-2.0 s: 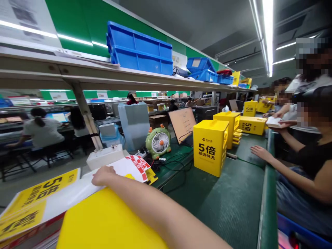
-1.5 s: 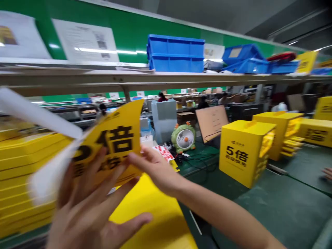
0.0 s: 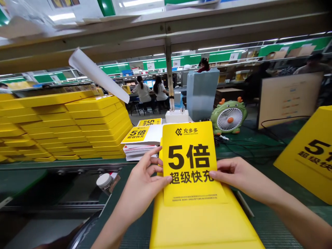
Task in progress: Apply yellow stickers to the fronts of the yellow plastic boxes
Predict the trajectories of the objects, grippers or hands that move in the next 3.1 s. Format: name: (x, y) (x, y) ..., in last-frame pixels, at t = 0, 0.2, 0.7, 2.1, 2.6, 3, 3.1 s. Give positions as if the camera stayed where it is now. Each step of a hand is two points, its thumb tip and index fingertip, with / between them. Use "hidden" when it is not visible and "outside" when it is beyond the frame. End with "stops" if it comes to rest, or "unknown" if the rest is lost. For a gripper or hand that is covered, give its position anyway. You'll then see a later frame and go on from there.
yellow plastic box: (202, 220) (202, 220) (202, 220) (202, 220) (183, 182) (187, 189) (189, 190)
yellow printed sticker: (191, 163) (190, 162) (189, 161) (188, 167) (184, 167) (190, 179) (191, 190)
left hand: (171, 175)/(161, 148) (171, 173)/(161, 147) (171, 172)/(160, 148) (202, 164)/(195, 139) (164, 140)/(168, 137) unknown
right hand: (210, 174)/(207, 180) (209, 173)/(206, 178) (208, 172)/(203, 173) unknown

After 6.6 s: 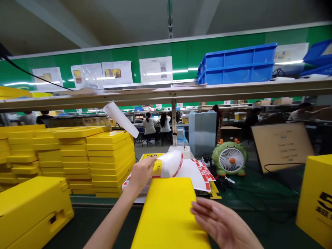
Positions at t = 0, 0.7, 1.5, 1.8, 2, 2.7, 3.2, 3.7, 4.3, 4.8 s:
yellow printed sticker: (156, 167) (179, 189) (136, 181) (104, 176) (90, 173) (178, 215) (172, 224) (170, 224) (170, 222) (171, 218)
white backing sheet with red strip: (170, 165) (222, 176) (185, 169) (187, 170) (184, 167) stops
left hand: (154, 162)/(157, 159) (183, 204)/(186, 204) unknown
right hand: (215, 204)/(200, 200) (192, 200)/(183, 190) (187, 179)/(191, 185) (197, 176)/(196, 182) (202, 179)/(191, 179) (199, 231)/(187, 207) (194, 236)/(183, 203) (187, 230)/(179, 210) (186, 227)/(181, 211) (186, 224)/(183, 212)

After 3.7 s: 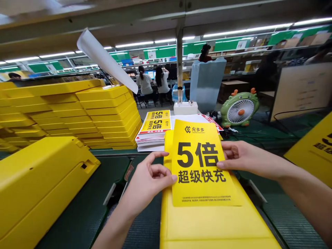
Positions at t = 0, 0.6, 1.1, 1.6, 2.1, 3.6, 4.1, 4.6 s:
yellow plastic box: (210, 218) (210, 218) (210, 218) (210, 218) (210, 218) hidden (192, 164) (215, 183)
yellow printed sticker: (201, 163) (200, 161) (199, 159) (199, 158) (199, 158) (194, 162) (193, 161) (225, 189)
left hand: (178, 178)/(168, 157) (179, 172)/(168, 154) (179, 169)/(169, 153) (179, 169)/(169, 152) (178, 169)/(169, 152) (195, 142)/(189, 128) (186, 129)/(184, 127) (150, 130)/(165, 129)
right hand: (218, 166)/(203, 152) (218, 164)/(205, 153) stops

